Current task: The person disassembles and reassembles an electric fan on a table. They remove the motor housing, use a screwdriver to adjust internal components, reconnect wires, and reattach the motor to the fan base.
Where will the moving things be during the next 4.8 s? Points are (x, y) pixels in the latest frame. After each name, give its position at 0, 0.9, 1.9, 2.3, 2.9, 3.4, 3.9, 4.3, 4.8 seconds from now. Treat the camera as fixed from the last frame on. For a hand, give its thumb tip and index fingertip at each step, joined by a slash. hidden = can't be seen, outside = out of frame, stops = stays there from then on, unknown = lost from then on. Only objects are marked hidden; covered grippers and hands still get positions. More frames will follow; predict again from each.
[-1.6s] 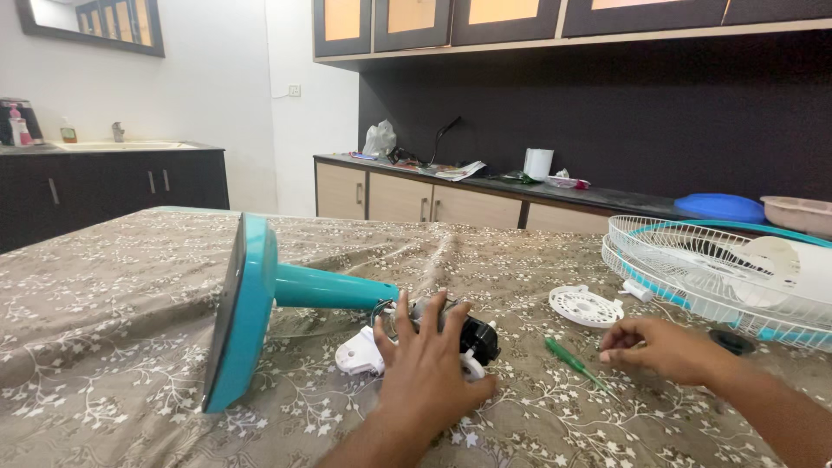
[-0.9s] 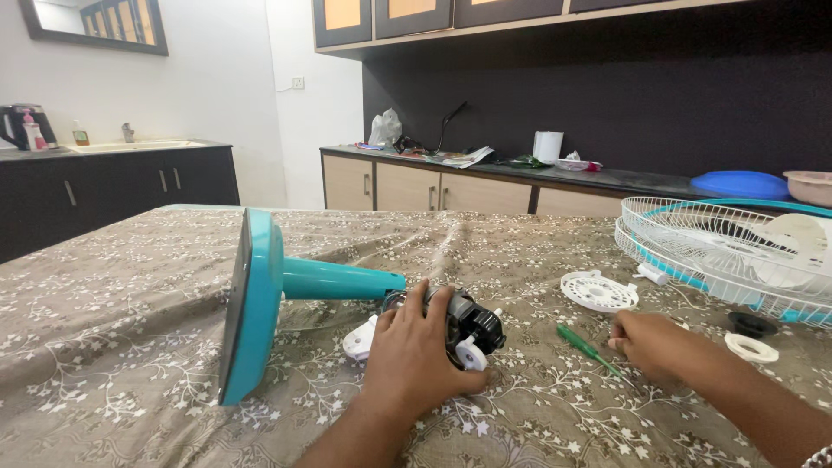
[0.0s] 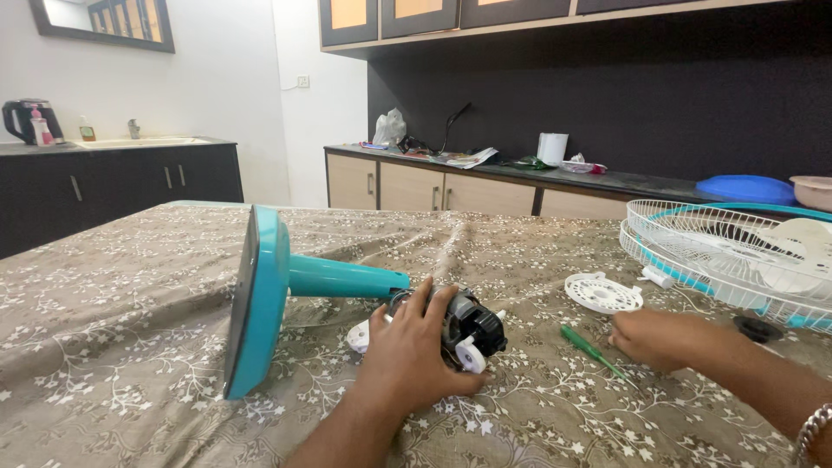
fan motor with white bracket: (468, 325) (467, 326) (462, 325) (463, 323) (454, 300) stops
green screwdriver: (593, 352) (593, 352) (593, 352) (593, 352) (593, 352) (577, 326) (512, 238) (485, 272) (475, 272)
left hand: (484, 394)/(446, 289) (476, 384)/(458, 291) (471, 370)/(434, 274) (469, 369)/(433, 272) (474, 338)/(440, 267) (480, 336)/(448, 267) stops
right hand: (613, 344)/(634, 353) (494, 310)/(487, 304) (462, 311)/(452, 297) (456, 316)/(458, 295) (541, 319)/(556, 310) (579, 346)/(585, 344) (496, 250)/(501, 233) (475, 284)/(485, 264) (463, 289)/(476, 265)

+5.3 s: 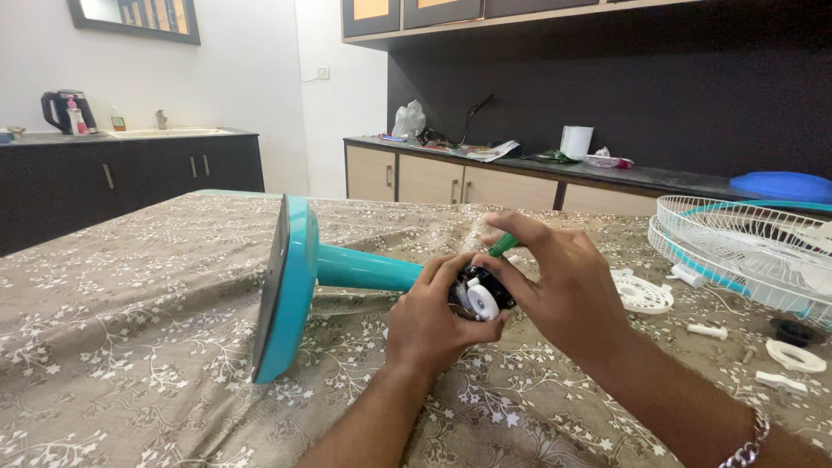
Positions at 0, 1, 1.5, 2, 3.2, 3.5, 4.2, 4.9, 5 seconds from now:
green screwdriver: (499, 248) (488, 267) (477, 278) (475, 280) (480, 285) (477, 285) (476, 280) (475, 277) (484, 275)
right hand: (485, 270)/(497, 221) (502, 269)/(496, 232) (492, 262)/(488, 222) (493, 264)/(484, 224) (498, 267)/(495, 226) (489, 262)/(482, 227) (484, 262)/(479, 227) (491, 259)/(484, 223) (493, 261)/(486, 223)

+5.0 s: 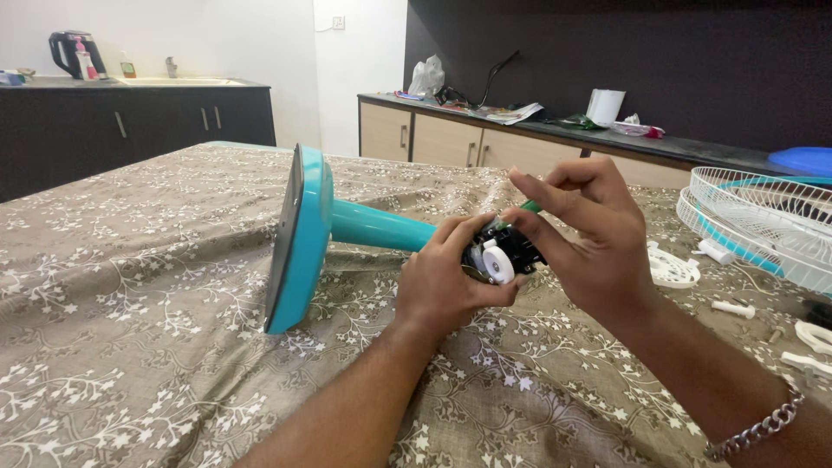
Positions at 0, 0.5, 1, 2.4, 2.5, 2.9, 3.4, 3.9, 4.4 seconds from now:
fan motor with white bracket: (498, 252) (500, 250) (503, 254) (510, 257) (513, 260) (532, 281) (531, 282) (536, 282) (537, 293)
green screwdriver: (524, 211) (519, 208) (527, 205) (560, 173) (582, 158) (596, 276) (634, 316) stops
round white perforated motor cover: (671, 269) (671, 269) (671, 269) (671, 269) (671, 269) (671, 269) (669, 258) (670, 179) (635, 251)
left hand: (526, 286)/(484, 216) (525, 287)/(488, 214) (530, 291)/(491, 218) (527, 300)/(497, 225) (528, 305)/(501, 226) (532, 335)/(521, 249) (539, 339)/(523, 245) (539, 330)/(526, 246) (551, 354)/(533, 256)
right hand: (517, 216)/(514, 174) (530, 211)/(518, 169) (515, 217)/(514, 177) (543, 189)/(558, 143) (566, 171)/(583, 120) (580, 294)/(566, 269) (680, 297)/(666, 264) (687, 215)/(686, 213) (657, 278)/(650, 273)

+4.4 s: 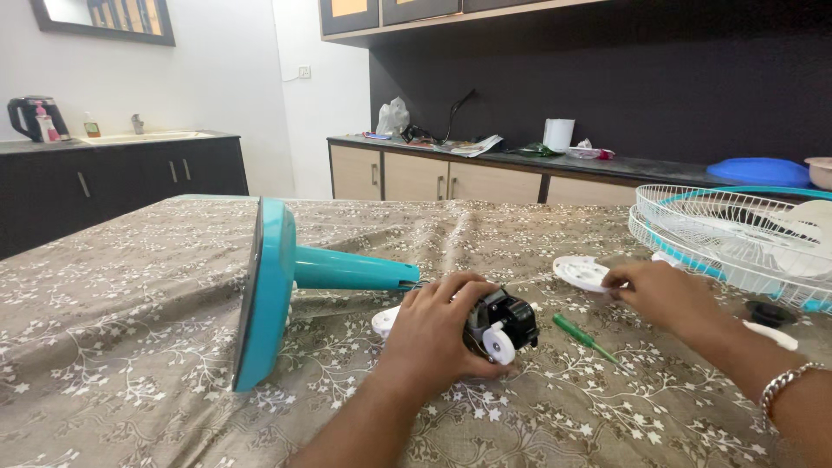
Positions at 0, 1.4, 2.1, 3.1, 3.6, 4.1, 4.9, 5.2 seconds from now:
teal fan base with stand: (286, 276) (286, 276) (286, 276) (286, 276) (286, 276) (286, 276) (286, 276) (261, 264)
fan motor with white bracket: (497, 322) (493, 323) (493, 323) (493, 323) (493, 323) (493, 323) (479, 314) (480, 316)
white plastic bolt: hidden (710, 312) (682, 321) stops
left hand: (514, 382)/(490, 287) (461, 275)/(448, 278) (451, 273)/(442, 276) (412, 255)/(417, 274) (382, 251)/(381, 271) (372, 264)/(366, 281) (338, 248)/(336, 266) (320, 237)/(316, 248)
right hand: (612, 294)/(606, 289) (715, 313)/(698, 306) (704, 310)/(691, 302) (701, 307)/(691, 299) (705, 297)/(690, 287) (640, 273)/(647, 269) (453, 335)/(473, 266) (462, 345)/(475, 283)

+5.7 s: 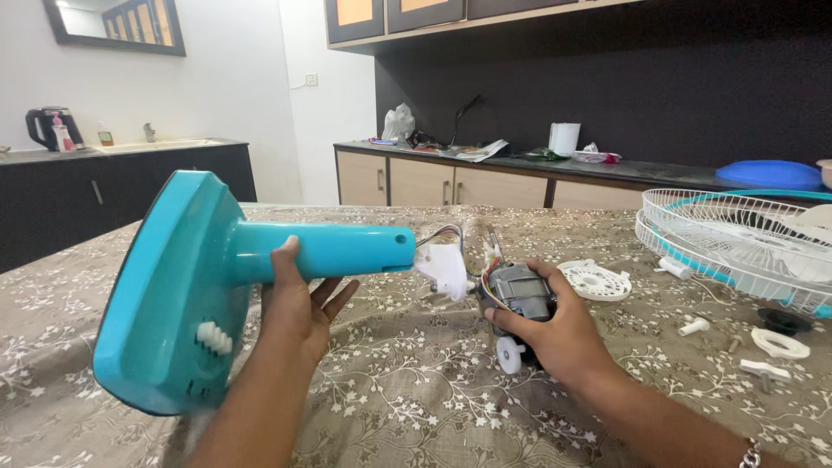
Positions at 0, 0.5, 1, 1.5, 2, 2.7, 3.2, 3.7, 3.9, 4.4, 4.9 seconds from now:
teal fan base with stand: (227, 266) (220, 259) (213, 262) (225, 263) (209, 264) (212, 297) (225, 289) (222, 285) (224, 288) (218, 286) (239, 288)
fan motor with white bracket: (517, 299) (518, 293) (539, 315) (534, 336) (519, 351) stops
left hand: (293, 239)/(299, 245) (304, 233)/(320, 232) (349, 233)/(361, 241) (361, 246)/(368, 250) (368, 257)/(367, 258) (374, 269)/(367, 278) (379, 278)/(379, 284) (382, 281)/(378, 286) (385, 285)/(385, 294) (387, 293)/(402, 297) (402, 306)/(417, 305)
right hand: (487, 313)/(524, 270) (493, 316)/(533, 261) (520, 349)/(521, 291) (501, 364)/(500, 284) (438, 322)/(441, 263) (419, 311)/(417, 278) (431, 315)/(433, 302) (461, 333)/(450, 296) (472, 302)/(463, 271) (457, 305)/(437, 301) (511, 288)/(516, 281)

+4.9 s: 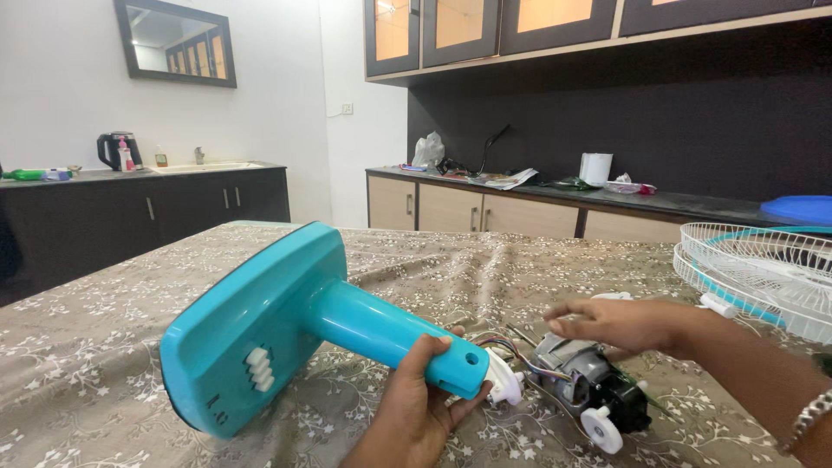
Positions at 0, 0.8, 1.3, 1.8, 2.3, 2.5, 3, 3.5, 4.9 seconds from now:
teal fan base with stand: (299, 319) (295, 314) (281, 313) (264, 310) (265, 308) (274, 306) (265, 305) (293, 308) (309, 305)
fan motor with white bracket: (582, 377) (620, 399) (594, 379) (584, 389) (584, 393) (585, 389) (587, 384) (585, 399) (578, 390)
left hand: (443, 340)/(456, 339) (428, 314)/(430, 324) (418, 294)/(422, 302) (408, 289)/(411, 287) (412, 290)/(420, 289) (418, 291)/(423, 287) (407, 280)/(408, 280) (399, 295)/(409, 308) (498, 338)/(494, 337)
right hand: (550, 326)/(554, 319) (581, 368)/(590, 347) (572, 347)/(583, 324) (571, 368)/(584, 339) (569, 372)/(582, 343) (575, 369)/(587, 342) (576, 362)/(589, 339) (556, 365)/(567, 338) (525, 330)/(523, 319)

